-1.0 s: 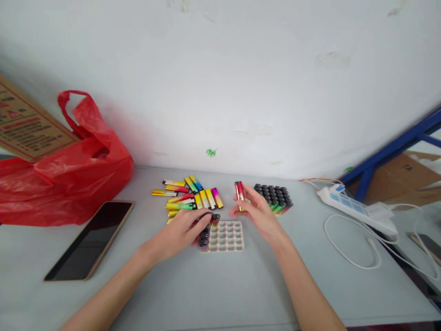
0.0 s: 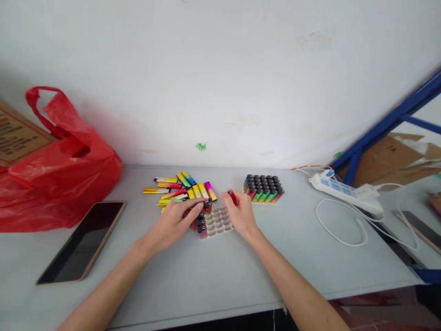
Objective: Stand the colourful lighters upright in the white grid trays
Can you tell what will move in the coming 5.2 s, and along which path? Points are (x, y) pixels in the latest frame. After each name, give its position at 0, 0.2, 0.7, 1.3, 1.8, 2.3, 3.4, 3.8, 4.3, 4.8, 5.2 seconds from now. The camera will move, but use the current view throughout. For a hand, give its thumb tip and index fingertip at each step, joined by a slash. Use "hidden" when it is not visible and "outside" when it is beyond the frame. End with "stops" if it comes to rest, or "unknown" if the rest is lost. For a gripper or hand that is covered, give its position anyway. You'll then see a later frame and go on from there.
red and gold lighter: (233, 197) (233, 197) (228, 193) (212, 208) (209, 209) stops
silver and gold lighter: (203, 191) (203, 191) (203, 191) (203, 191) (203, 191) (202, 192) (229, 193) (228, 200) (226, 204) (228, 205) (226, 209)
left hand: (204, 204)/(208, 203) (202, 203)/(208, 201) (201, 202)/(207, 200) (195, 198)/(202, 202) (193, 196)/(191, 211) (184, 191)/(183, 206) (194, 197)/(192, 209) (195, 197)/(195, 207) (192, 198)/(192, 210) (194, 199)/(194, 210) (196, 198)/(191, 213)
right hand: (222, 191)/(233, 207) (221, 191)/(233, 208) (220, 193)/(220, 200) (212, 213)/(215, 218) (218, 195)/(213, 200) (205, 200)/(199, 187) (221, 193)/(217, 190) (219, 200)/(230, 214) (215, 202)/(227, 215) (216, 204)/(225, 215) (217, 208)/(219, 211)

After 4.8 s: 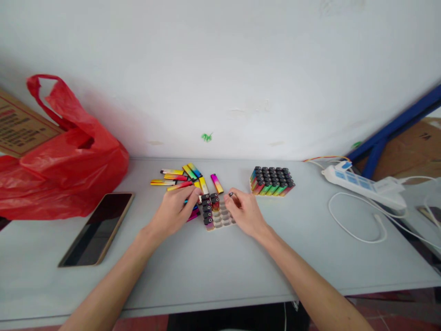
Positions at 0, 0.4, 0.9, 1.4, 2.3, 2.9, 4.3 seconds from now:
silver and gold lighter: (234, 198) (233, 202) (219, 208) (216, 209) (216, 209) (216, 209) hidden
magenta and gold lighter: (217, 184) (217, 184) (217, 184) (215, 182) (237, 193) (235, 197) (221, 212)
left hand: (200, 191)/(200, 202) (201, 190)/(197, 205) (199, 190)/(196, 205) (197, 189)/(192, 204) (203, 192)/(198, 206) (203, 193)/(197, 208) (177, 179)/(171, 198)
right hand: (222, 196)/(232, 208) (223, 200)/(225, 204) (216, 212)/(221, 214) (212, 181)/(214, 172) (234, 180)/(241, 203) (233, 183)/(236, 206) (216, 224)/(228, 223)

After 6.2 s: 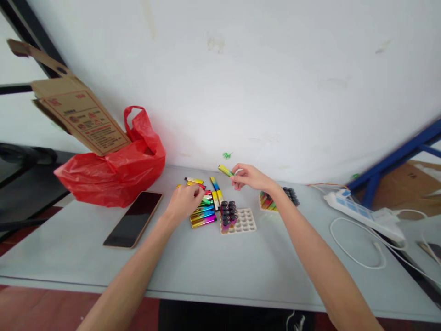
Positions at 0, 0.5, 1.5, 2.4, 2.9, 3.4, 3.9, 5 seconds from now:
green and gold lighter: (227, 172) (261, 200) (256, 211) (246, 220) (240, 225) (236, 226) hidden (231, 224)
blue and gold lighter: (215, 184) (215, 184) (215, 184) (215, 184) (215, 184) (215, 184) (215, 184) (254, 198)
left hand: (200, 190)/(197, 201) (214, 194)/(205, 205) (218, 197)/(208, 207) (219, 196)/(209, 208) (219, 196)/(211, 210) (222, 196)/(217, 209) (241, 235)/(238, 204) (236, 229)/(236, 202)
right hand: (229, 179)/(233, 178) (261, 193)/(258, 197) (255, 199)/(257, 221) (243, 216)/(244, 217) (241, 225)/(240, 225) (232, 233)/(246, 234) (213, 184)/(217, 177) (246, 194)/(252, 209)

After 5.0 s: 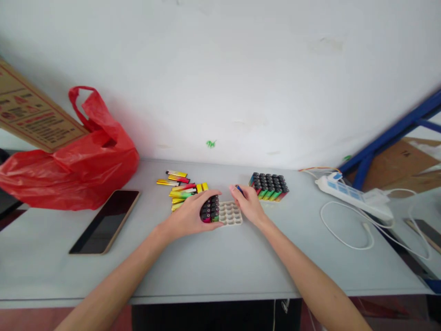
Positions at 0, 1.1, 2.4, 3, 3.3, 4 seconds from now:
white grid tray: (225, 214) (224, 216) (222, 219) (226, 238) (226, 257) (226, 258)
blue and gold lighter: (240, 190) (238, 192) (223, 201) (200, 195) stops
pile of colourful lighters: (184, 190) (184, 190) (186, 201) (193, 195) (211, 195) (236, 195)
magenta and gold lighter: hidden hidden (187, 220) (195, 223) (232, 229) (232, 229)
left hand: (221, 224)/(221, 195) (213, 228)/(214, 197) (184, 185)/(185, 172) (204, 205)/(208, 185) (223, 208)/(226, 189) (240, 202)/(244, 184)
right hand: (229, 186)/(238, 201) (229, 190)/(233, 199) (220, 208)/(218, 198) (231, 256)/(228, 217) (233, 283)/(226, 234) (232, 285)/(225, 235)

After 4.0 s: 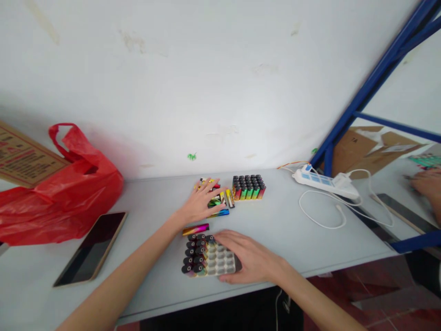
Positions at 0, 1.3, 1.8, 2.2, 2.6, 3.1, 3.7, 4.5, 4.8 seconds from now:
white grid tray: (215, 260) (188, 246) (176, 227) (186, 221) (188, 219) (187, 221) stops
magenta and gold lighter: (196, 229) (196, 229) (196, 216) (208, 201) (201, 183) (190, 198) (195, 199) (185, 205) (184, 208)
left hand: (224, 206)/(227, 189) (168, 199)/(177, 191) (163, 211)/(171, 209) (175, 203)/(181, 205) (171, 194)/(181, 202) (172, 193)/(179, 202) (174, 196)/(178, 206) stops
right hand: (222, 284)/(211, 238) (190, 266)/(188, 227) (206, 224)/(205, 219) (216, 207)/(215, 203) (204, 178)/(206, 186) (197, 188)/(201, 209) (199, 193)/(203, 210) (187, 203)/(195, 210) (182, 209)/(194, 212)

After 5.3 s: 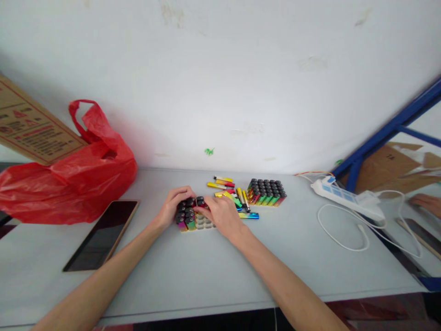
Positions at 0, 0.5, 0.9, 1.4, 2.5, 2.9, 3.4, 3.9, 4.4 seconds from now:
silver and gold lighter: (223, 179) (223, 179) (220, 178) (223, 177) (220, 203) (220, 199) (206, 213) (202, 216) (201, 214)
right hand: (192, 209)/(204, 209) (227, 190)/(226, 193) (223, 182)/(220, 181) (221, 177)/(219, 177) (210, 200)/(221, 213) (211, 199)/(217, 210) (203, 212)/(206, 216) (200, 219)/(212, 223) (237, 196)/(231, 192)

